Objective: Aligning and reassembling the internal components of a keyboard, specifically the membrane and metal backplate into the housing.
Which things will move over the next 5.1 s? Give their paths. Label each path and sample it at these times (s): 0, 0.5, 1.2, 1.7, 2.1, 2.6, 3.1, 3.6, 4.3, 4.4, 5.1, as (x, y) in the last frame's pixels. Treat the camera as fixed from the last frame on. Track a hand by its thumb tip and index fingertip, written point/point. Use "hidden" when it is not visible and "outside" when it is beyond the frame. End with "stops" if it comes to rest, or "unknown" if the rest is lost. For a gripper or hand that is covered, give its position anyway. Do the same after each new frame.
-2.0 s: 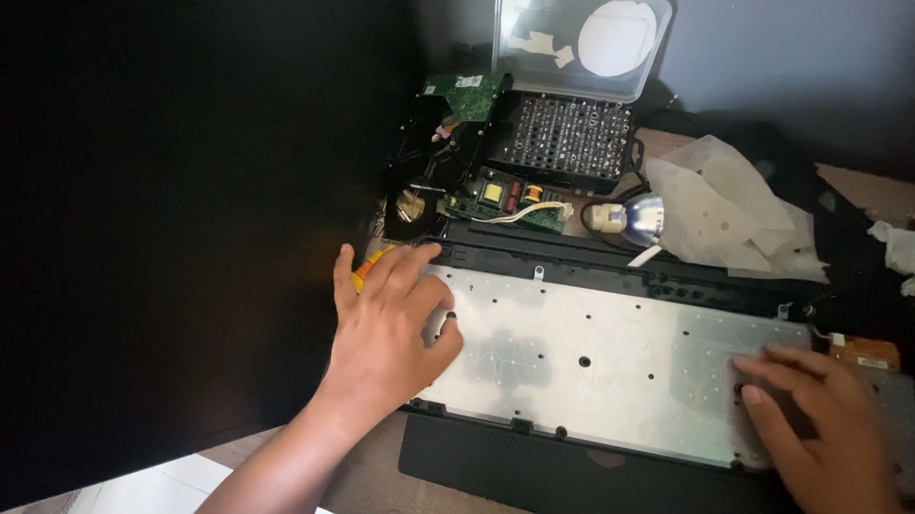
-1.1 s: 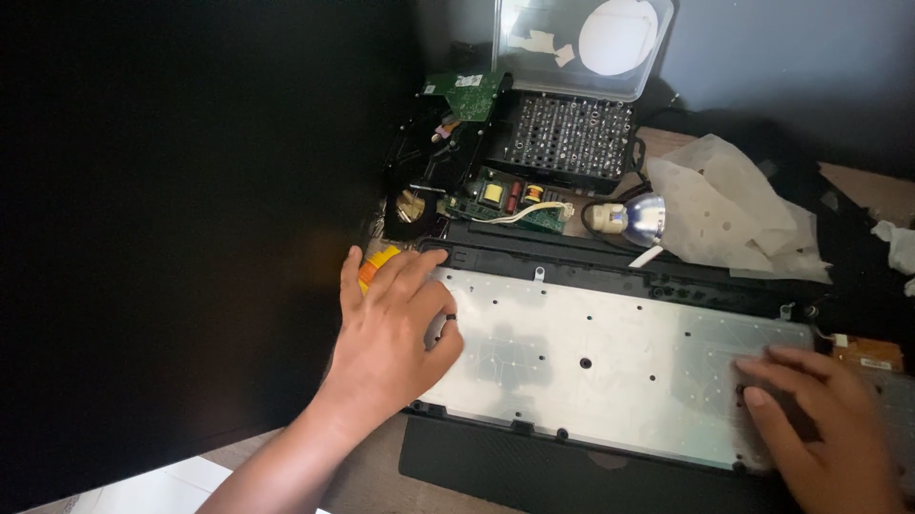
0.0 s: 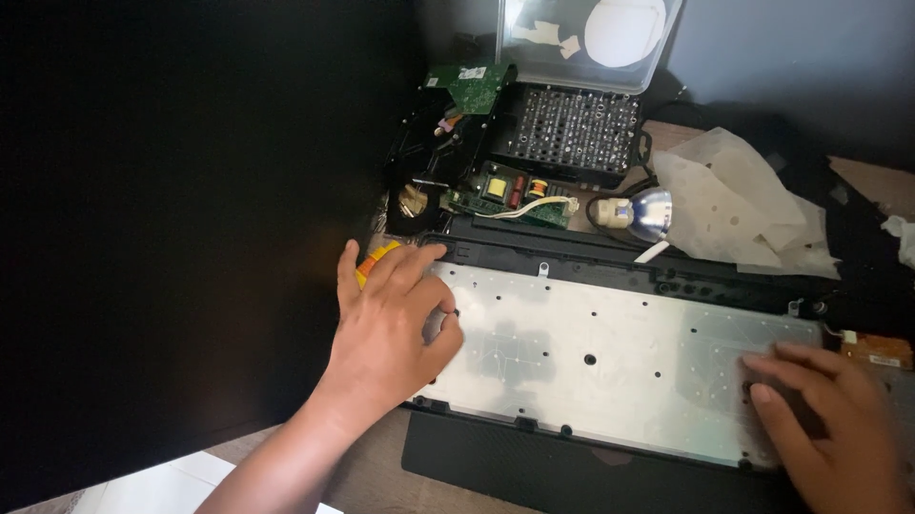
left hand: (444, 316)/(441, 315) (443, 314)/(442, 316) (446, 316)/(443, 316) (454, 317)/(445, 317) (445, 302)/(440, 296) (457, 314)/(446, 298) (456, 316)/(445, 298) (453, 315)/(442, 295) (477, 337)/(451, 279) (482, 340)/(453, 274) (473, 327)/(426, 258)
right hand: (760, 386)/(754, 358) (762, 386)/(754, 357) (761, 390)/(752, 359) (761, 390)/(744, 358) (883, 382)/(910, 334) (869, 388)/(852, 337) (870, 377)/(885, 328) outside (848, 403)/(870, 345) (844, 397)/(876, 342) (773, 375)/(805, 324)

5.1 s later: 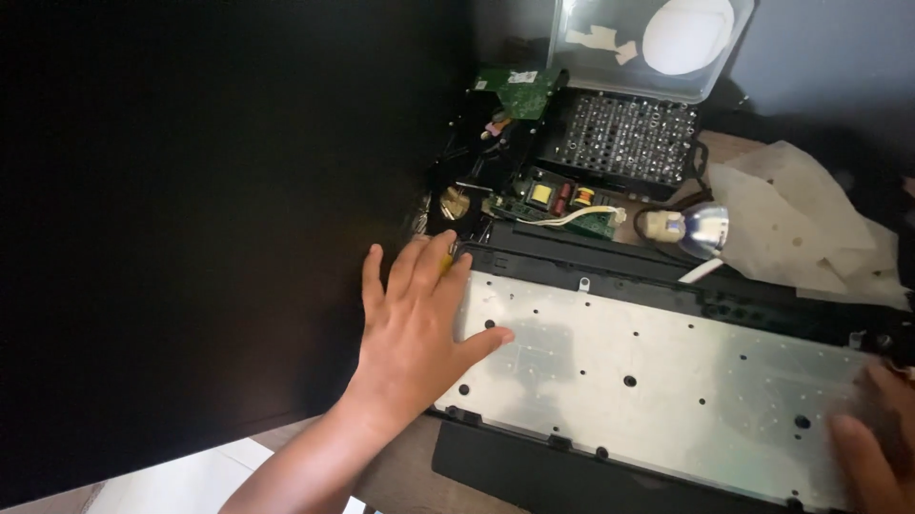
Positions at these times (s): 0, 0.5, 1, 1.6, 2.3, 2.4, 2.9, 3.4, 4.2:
translucent white rubber keyboard membrane: (801, 226) (801, 226) (801, 226) (801, 226) (801, 226) (801, 226) (801, 226) (785, 205) hidden
left hand: (507, 333)/(464, 261) (481, 299)/(476, 298) (472, 289)/(486, 273) (494, 304)/(482, 310) (511, 327)/(513, 260) (511, 329)/(513, 262) (516, 330)/(522, 268) (517, 334)/(526, 281) (654, 324)/(701, 336)
right hand: (823, 407)/(863, 355) (826, 409)/(864, 361) (819, 406)/(847, 373) (837, 413)/(873, 368) outside outside (800, 386)/(786, 368) (810, 245)/(782, 245) unknown

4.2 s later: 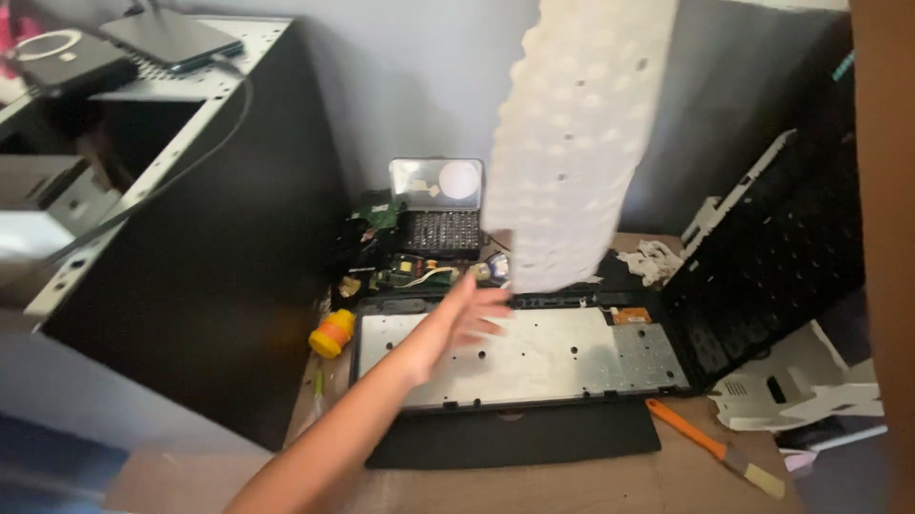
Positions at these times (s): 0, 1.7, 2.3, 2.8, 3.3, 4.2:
translucent white rubber keyboard membrane: hidden (495, 327) (507, 354) (515, 374) (516, 357) (518, 347)
left hand: (469, 283)/(502, 300) (359, 304)/(350, 276) (376, 324)/(363, 294) (370, 334)/(364, 300) (372, 338)/(362, 303) (351, 320)/(326, 294)

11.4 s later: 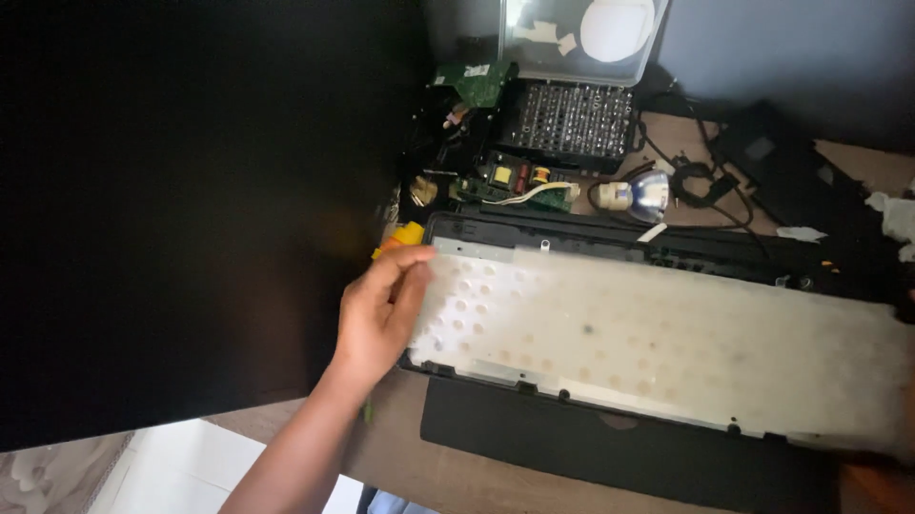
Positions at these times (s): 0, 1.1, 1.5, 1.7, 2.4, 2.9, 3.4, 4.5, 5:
left hand: (419, 275)/(431, 260) (445, 299)/(453, 282) (443, 300)/(456, 290) (437, 296)/(455, 285) (449, 305)/(452, 295) (424, 332)/(441, 320) (438, 347)/(443, 345) (436, 361)/(435, 360) (428, 368)/(435, 356)

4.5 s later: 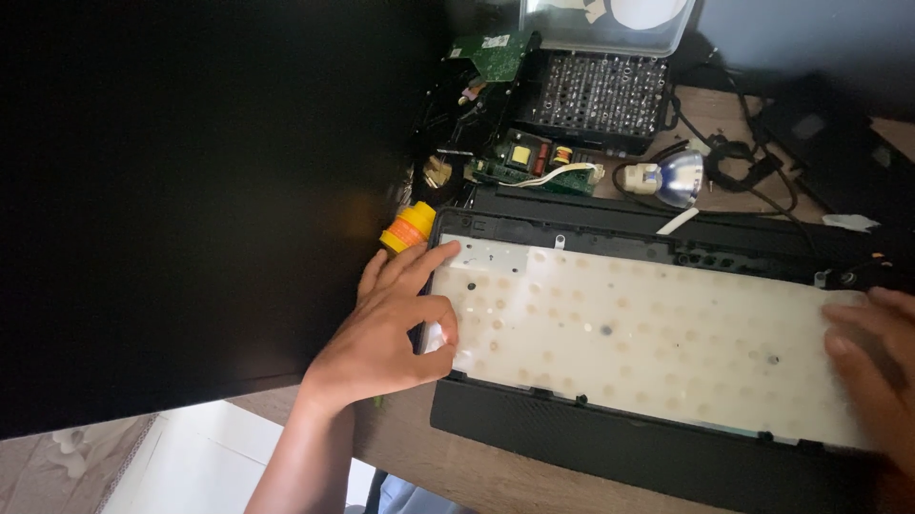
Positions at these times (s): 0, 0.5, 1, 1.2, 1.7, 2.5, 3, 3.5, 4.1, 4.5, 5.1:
left hand: (445, 351)/(444, 351) (437, 358)/(444, 347) (455, 347)/(453, 342) (458, 352)/(449, 325) (444, 338)/(462, 298) (447, 345)/(463, 292) (449, 348)/(460, 294) (444, 353)/(469, 282) (446, 349)/(474, 305) (444, 351)/(470, 301) (445, 346)/(453, 349)
right hand: (839, 341)/(837, 308) (835, 338)/(833, 308) (848, 330)/(847, 301) (856, 332)/(861, 295) (582, 371)/(559, 336) (508, 363)/(483, 316) (501, 364)/(483, 332) (500, 364)/(485, 294) (515, 368)/(465, 362) (522, 369)/(470, 359) (514, 369)/(472, 357)

